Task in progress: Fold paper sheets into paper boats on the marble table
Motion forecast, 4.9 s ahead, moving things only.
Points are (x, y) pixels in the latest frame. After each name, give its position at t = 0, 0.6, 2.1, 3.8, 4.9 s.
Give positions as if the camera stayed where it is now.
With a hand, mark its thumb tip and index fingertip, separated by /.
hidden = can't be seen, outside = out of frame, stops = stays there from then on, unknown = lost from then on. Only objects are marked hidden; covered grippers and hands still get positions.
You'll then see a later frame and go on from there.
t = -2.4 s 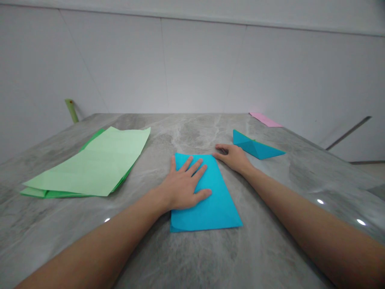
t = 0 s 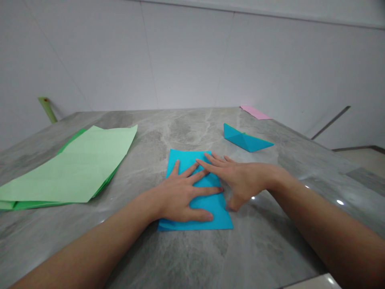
blue rectangular paper sheet: (194, 188) (193, 187) (193, 186) (186, 178) (194, 164)
left hand: (214, 222)/(222, 190) (213, 230)/(229, 207) (214, 243)/(228, 207) (169, 153)/(169, 153) (176, 150)/(175, 155)
right hand: (228, 212)/(197, 161) (229, 235)/(194, 169) (210, 149)/(211, 144) (210, 155)/(202, 162) (199, 158)/(198, 158)

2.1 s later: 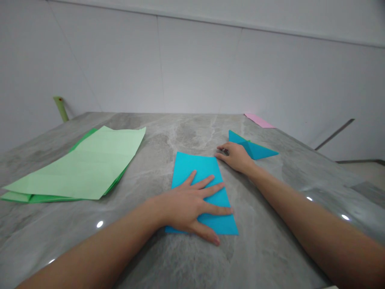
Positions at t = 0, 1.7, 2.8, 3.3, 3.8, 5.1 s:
blue rectangular paper sheet: (200, 190) (194, 182) (202, 169) (204, 173) (202, 184) (199, 192)
left hand: (221, 248)/(234, 213) (178, 156)/(178, 156) (186, 154)/(183, 159) (189, 155)/(190, 162) (189, 161)/(186, 171) (206, 189)/(198, 168)
right hand: (215, 154)/(216, 150) (218, 160)/(209, 167) (207, 163)/(205, 163) (204, 163)/(201, 165) (203, 164)/(205, 172) (202, 173)/(206, 155)

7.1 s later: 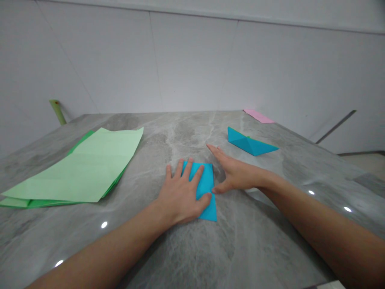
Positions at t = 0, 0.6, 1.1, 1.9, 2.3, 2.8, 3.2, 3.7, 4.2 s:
blue rectangular paper sheet: (199, 190) (198, 190) (199, 191) (199, 191) (198, 190) (199, 191) (197, 188) (188, 181) (200, 191)
left hand: (211, 194)/(203, 167) (214, 197)/(209, 169) (214, 199)/(210, 170) (215, 199)/(210, 171) (211, 191)/(203, 167) (204, 184)/(195, 165) (195, 176)/(187, 161) (178, 165)/(183, 162) (196, 189)/(204, 187)
right hand: (213, 193)/(208, 145) (214, 175)/(210, 141) (213, 175)/(211, 140) (215, 159)/(213, 136) (210, 173)/(209, 140) (212, 188)/(207, 144) (214, 229)/(195, 162) (203, 184)/(199, 179) (210, 165)/(212, 161)

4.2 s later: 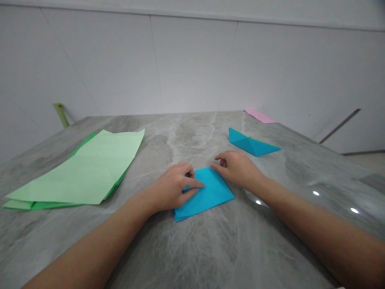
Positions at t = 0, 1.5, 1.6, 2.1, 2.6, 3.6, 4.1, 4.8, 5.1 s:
blue rectangular paper sheet: (202, 193) (195, 209) (195, 210) (197, 210) (202, 197) (203, 193) (201, 184) (204, 177) (205, 160)
left hand: (198, 191)/(206, 188) (205, 181)/(203, 173) (201, 172)/(199, 179) (175, 162)/(171, 175) (198, 197)/(203, 179) (212, 216)/(200, 170) (199, 190)/(195, 165) (197, 184)/(192, 159) (179, 152)/(165, 142)
right hand: (212, 166)/(214, 162) (212, 154)/(199, 157) (208, 160)/(198, 162) (207, 175)/(206, 174) (210, 169)/(207, 168) (218, 165)/(216, 161) (222, 160)/(222, 161) (217, 153)/(223, 159) (223, 142)/(226, 145)

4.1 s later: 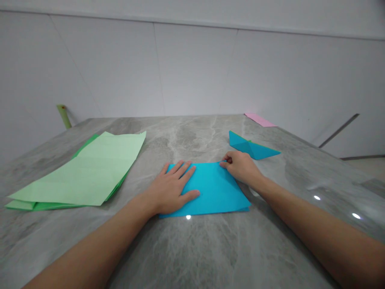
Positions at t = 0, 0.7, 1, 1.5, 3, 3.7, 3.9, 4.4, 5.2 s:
blue rectangular paper sheet: (202, 187) (204, 180) (205, 163) (204, 169) (202, 187) (207, 196) (205, 194) (205, 191) (209, 205)
left hand: (199, 193)/(195, 167) (197, 187)/(192, 162) (180, 155)/(166, 144) (189, 159)/(193, 165) (199, 173)/(195, 182) (222, 213)/(210, 181) (216, 207)/(199, 175) (215, 205)/(196, 170) (207, 213)/(198, 184)
right hand: (222, 163)/(222, 164) (217, 157)/(223, 162) (223, 145)/(226, 148) (219, 146)/(217, 152) (208, 160)/(214, 168) (200, 168)/(205, 171) (200, 172)/(202, 155) (199, 173)/(202, 161) (207, 198)/(203, 167)

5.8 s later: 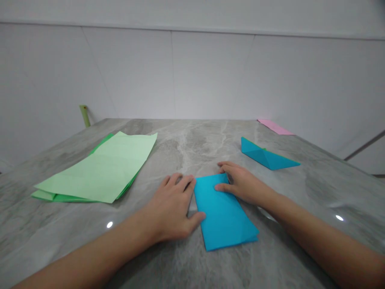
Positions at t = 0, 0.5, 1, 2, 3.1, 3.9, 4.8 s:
blue rectangular paper sheet: (221, 210) (220, 212) (219, 210) (215, 209) (214, 209) (214, 211) (214, 213)
left hand: (205, 215)/(197, 183) (214, 228)/(196, 180) (207, 221)/(205, 189) (194, 219)/(197, 186) (198, 221)/(192, 175) (199, 202)/(193, 179) (201, 230)/(191, 176)
right hand: (216, 187)/(218, 177) (216, 189)/(218, 179) (217, 189)/(222, 181) (220, 204)/(196, 186) (213, 208)/(193, 192) (216, 210)/(192, 198) (205, 216)/(192, 205)

